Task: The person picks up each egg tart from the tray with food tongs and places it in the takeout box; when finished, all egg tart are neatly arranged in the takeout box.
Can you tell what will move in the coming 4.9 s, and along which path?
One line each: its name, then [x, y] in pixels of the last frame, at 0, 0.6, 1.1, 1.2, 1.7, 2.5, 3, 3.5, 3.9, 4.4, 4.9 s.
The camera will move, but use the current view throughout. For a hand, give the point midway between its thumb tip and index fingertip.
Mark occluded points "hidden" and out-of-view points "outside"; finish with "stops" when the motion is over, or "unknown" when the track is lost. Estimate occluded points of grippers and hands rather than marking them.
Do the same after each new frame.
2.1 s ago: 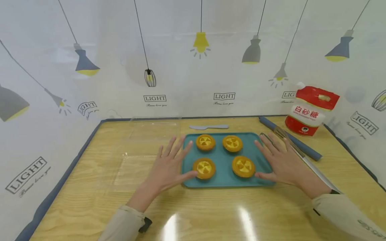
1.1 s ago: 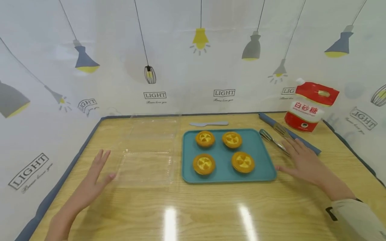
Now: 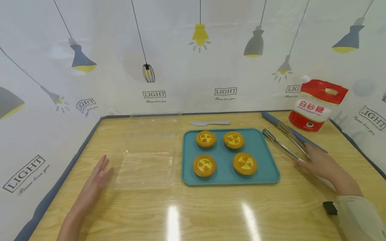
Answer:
metal food tongs: [303, 155] [301, 145] [281, 137] [278, 140] [272, 147] [273, 148] [272, 149] [270, 146] [270, 146] [269, 144] [260, 146]
egg tart: [234, 141] [234, 141] [234, 141] [234, 141] [234, 141] [234, 141] [234, 141] [233, 138] [233, 138] [230, 134] [221, 137]
left hand: [110, 160] [112, 165] [111, 163] [111, 164] [112, 163] [113, 163] [113, 164] [113, 164] [115, 167] stops
right hand: [293, 150] [296, 142] [276, 136] [273, 139] [267, 144] [268, 146] [266, 147] [265, 146] [266, 145] [265, 143] [257, 145]

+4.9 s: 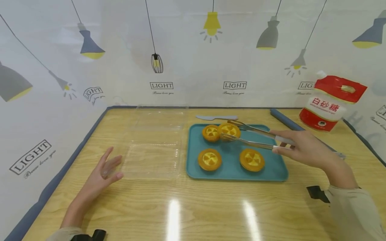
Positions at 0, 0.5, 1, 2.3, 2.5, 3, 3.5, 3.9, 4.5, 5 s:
metal food tongs: [273, 141] [258, 138] [238, 137] [187, 145] [183, 144] [175, 143] [173, 142] [173, 139] [237, 126] [257, 136]
egg tart: [229, 132] [214, 131] [194, 132] [150, 150] [148, 150] [140, 148] stops
right hand: [266, 141] [252, 139] [232, 137] [185, 144] [182, 144] [173, 142] [171, 141] [172, 138] [233, 125] [252, 135]

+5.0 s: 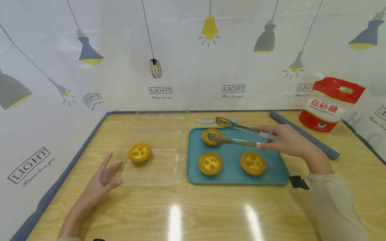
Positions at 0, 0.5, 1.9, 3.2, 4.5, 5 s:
metal food tongs: [257, 138] [252, 143] [251, 145] [249, 142] [222, 141] [203, 148]
egg tart: [212, 137] [212, 137] [212, 137] [208, 132] [176, 132] [158, 144]
right hand: [252, 138] [247, 142] [246, 144] [244, 141] [218, 140] [200, 147]

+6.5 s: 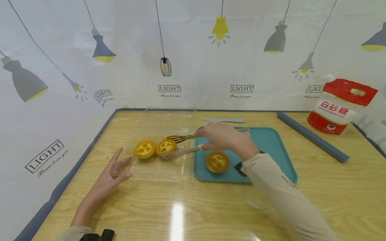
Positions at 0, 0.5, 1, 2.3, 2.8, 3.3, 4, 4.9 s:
metal food tongs: [201, 142] [205, 142] [227, 139] [263, 152] [264, 157] [263, 157] [261, 160] [260, 154]
egg tart: [217, 162] [217, 162] [217, 162] [217, 162] [217, 162] [217, 162] [217, 162] [213, 152]
right hand: [197, 142] [202, 142] [222, 139] [258, 150] [258, 156] [258, 157] [254, 159] [252, 152]

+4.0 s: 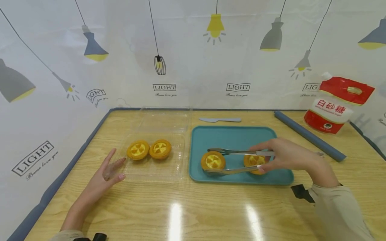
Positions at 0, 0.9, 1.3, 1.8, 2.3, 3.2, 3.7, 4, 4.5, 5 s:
metal food tongs: [256, 160] [255, 154] [242, 148] [215, 149] [196, 155] [186, 159] [183, 160] [185, 158] [193, 149] [225, 144]
egg tart: [213, 162] [208, 153] [196, 144] [173, 149] [156, 158] [148, 164] [146, 164] [149, 164] stops
right hand: [250, 159] [248, 153] [237, 147] [212, 148] [193, 154] [182, 159] [180, 160] [181, 158] [189, 150] [219, 143]

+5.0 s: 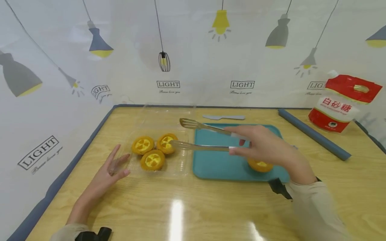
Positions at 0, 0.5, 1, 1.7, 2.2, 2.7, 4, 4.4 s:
metal food tongs: [230, 141] [274, 150] [296, 163] [307, 166] [308, 168] [308, 168] [299, 168] [284, 158]
egg tart: [261, 163] [261, 163] [261, 163] [261, 163] [261, 158] [261, 158] [253, 158] [241, 150]
right hand: [225, 140] [268, 150] [290, 161] [301, 163] [300, 165] [300, 165] [291, 164] [276, 157]

